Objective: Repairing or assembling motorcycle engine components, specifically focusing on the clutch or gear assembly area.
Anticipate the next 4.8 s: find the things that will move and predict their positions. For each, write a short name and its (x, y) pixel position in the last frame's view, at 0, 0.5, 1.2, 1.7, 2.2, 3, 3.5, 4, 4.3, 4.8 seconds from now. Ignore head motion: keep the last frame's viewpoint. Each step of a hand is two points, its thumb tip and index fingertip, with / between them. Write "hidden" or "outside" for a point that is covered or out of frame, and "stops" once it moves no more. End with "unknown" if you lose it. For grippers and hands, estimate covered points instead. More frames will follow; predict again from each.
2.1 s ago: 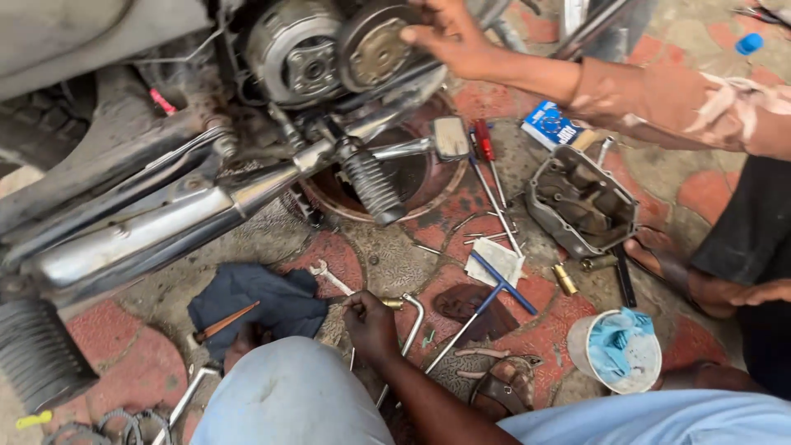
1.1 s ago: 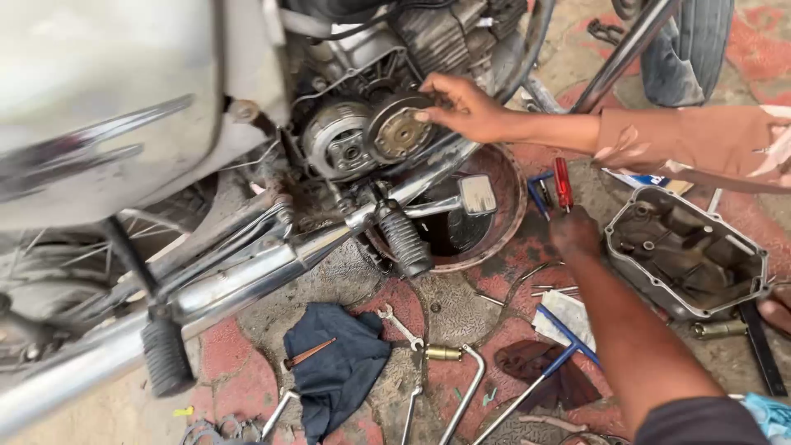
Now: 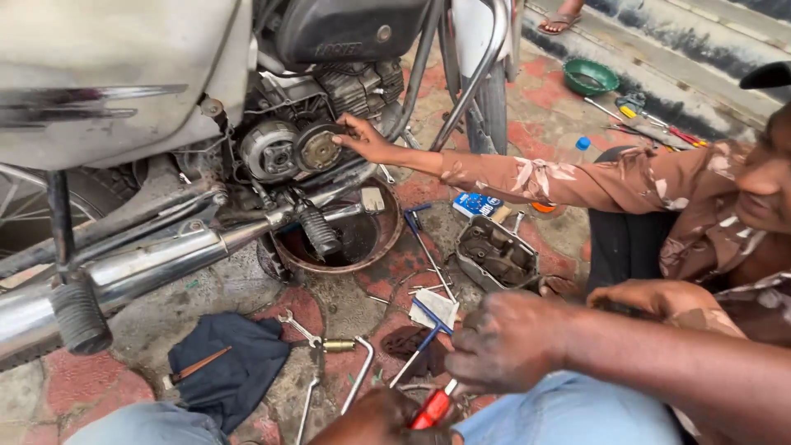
red-handled screwdriver: (436, 405) (351, 411) (292, 256) (299, 278) (305, 272) (331, 296) (371, 302) (343, 275) (323, 244) (326, 274)
L-shaped steel socket wrench: (358, 377) (358, 377) (374, 367) (392, 317) (444, 290) (360, 325) (424, 279) (441, 264) (490, 307) (409, 281)
right hand: (460, 394)/(472, 361) (396, 391)/(401, 368) (345, 376)/(367, 375) (376, 343)/(374, 351) (383, 338)/(376, 351) (374, 339)/(367, 363) (410, 301)/(408, 313) (426, 288)/(416, 309) (420, 320)/(410, 325) (391, 315)/(380, 342)

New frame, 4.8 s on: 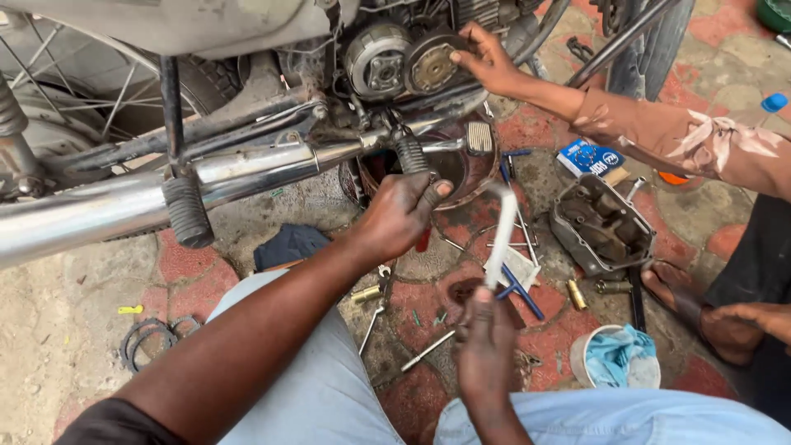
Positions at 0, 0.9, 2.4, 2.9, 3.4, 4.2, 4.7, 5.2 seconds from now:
red-handled screwdriver: (423, 237) (328, 144) (536, 269) (554, 277) (572, 280) (526, 277) (491, 313) (502, 290)
L-shaped steel socket wrench: (498, 250) (466, 300) (426, 313) stops
left hand: (448, 174)/(423, 200) (275, 74)/(326, 125) (479, 280)/(473, 298) (466, 278)/(447, 300) (464, 278)/(437, 287) (471, 269)/(447, 277) (456, 257)/(439, 262) (399, 188)/(412, 172)
right hand: (477, 289)/(458, 313) (456, 302)/(468, 303) (575, 265)/(574, 240) (585, 276)/(584, 272) (617, 264)/(614, 275) (559, 276)/(551, 285) (489, 334)/(487, 327) (496, 309)/(498, 298)

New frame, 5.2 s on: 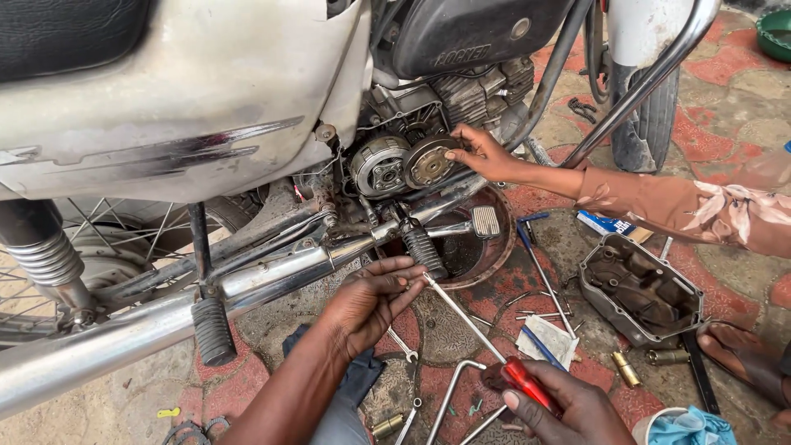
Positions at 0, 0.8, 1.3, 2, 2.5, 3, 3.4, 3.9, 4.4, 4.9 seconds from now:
red-handled screwdriver: (513, 368) (493, 353) (495, 361) (498, 371) (500, 367) (503, 368) (504, 365) (496, 312) (484, 259) (470, 254)
left hand: (398, 280)/(409, 260) (394, 258)/(402, 253) (398, 260)/(404, 258) (424, 277)/(433, 269) (406, 272)/(412, 257) (413, 277)/(417, 262) (417, 267)/(426, 261) (438, 211)/(443, 219) (419, 183)/(425, 184) (424, 192)/(442, 196)
right hand: (512, 388)/(515, 371) (448, 152)/(448, 145) (450, 154)/(453, 148) (449, 155)/(451, 148) (449, 158)/(450, 150) (449, 158)/(450, 151) (449, 160)/(451, 153) (452, 159)/(453, 150) stops

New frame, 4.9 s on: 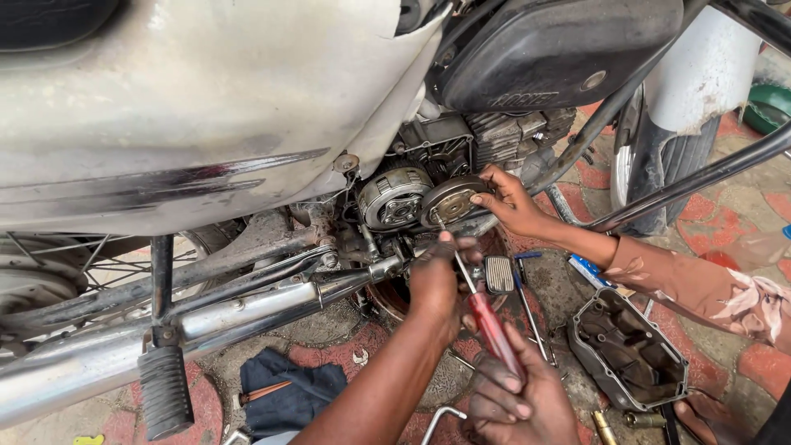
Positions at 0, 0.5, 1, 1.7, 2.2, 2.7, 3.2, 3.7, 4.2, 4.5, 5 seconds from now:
red-handled screwdriver: (480, 305) (486, 302) (487, 299) (479, 299) (475, 298) (467, 296) (526, 345) (517, 347) (513, 349) (509, 347) (526, 299)
left hand: (443, 233)/(462, 240) (463, 243)/(464, 252) (460, 243)/(456, 255) (454, 236)/(455, 248) (448, 232)/(448, 245) (441, 224)/(446, 238) (448, 243)/(461, 232) (451, 236)/(462, 236) (458, 241)/(471, 241) (468, 239)/(483, 242) (472, 211)/(480, 211)
right hand: (472, 198)/(474, 189) (471, 196)/(475, 188) (470, 195)/(475, 188) (469, 195)/(473, 186) (468, 193)/(473, 184) (464, 192)/(469, 181) (469, 191)/(473, 184) (467, 192)/(472, 184) (468, 192)/(472, 185) (473, 193)/(477, 185) (490, 172)/(477, 178)

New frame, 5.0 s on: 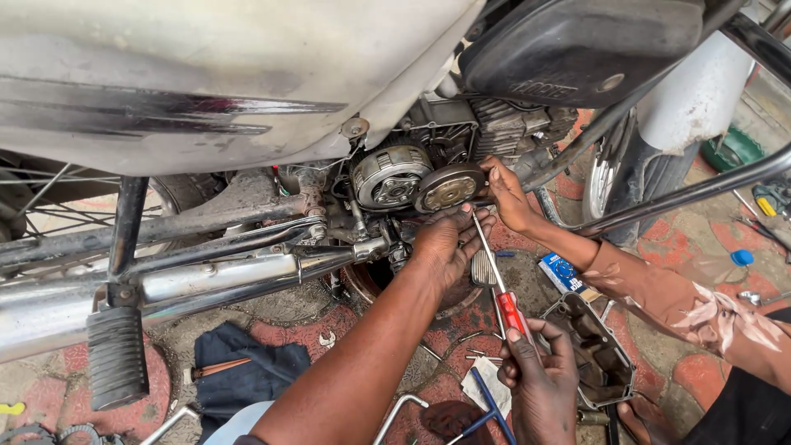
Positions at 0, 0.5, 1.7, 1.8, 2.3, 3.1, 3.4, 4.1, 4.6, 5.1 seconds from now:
red-handled screwdriver: (506, 302) (507, 293) (494, 290) (495, 287) (497, 290) (489, 289) (489, 288) (504, 285) (496, 286) (505, 284)
left hand: (469, 208)/(476, 209) (467, 211)/(471, 207) (490, 248)/(490, 253) (489, 248)/(487, 253) (489, 246)/(482, 253) (481, 239)/(482, 251) (478, 235)/(482, 248) (479, 232)/(481, 245) (481, 229)/(480, 244) (442, 239)/(455, 238)
right hand: (491, 173)/(476, 177) (486, 179)/(475, 181) (478, 179)/(470, 181) stops

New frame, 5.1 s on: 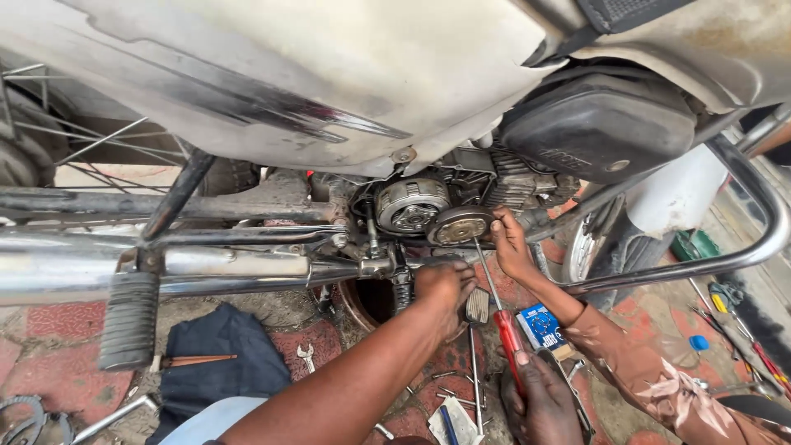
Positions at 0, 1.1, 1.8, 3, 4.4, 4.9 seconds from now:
red-handled screwdriver: (503, 320) (497, 346) (475, 346) (474, 336) (474, 325) (464, 325)
left hand: (452, 267)/(465, 268) (443, 233)/(462, 243) (443, 240)/(459, 248) (462, 269)/(472, 269) (472, 271)/(464, 280) (450, 261)/(455, 266)

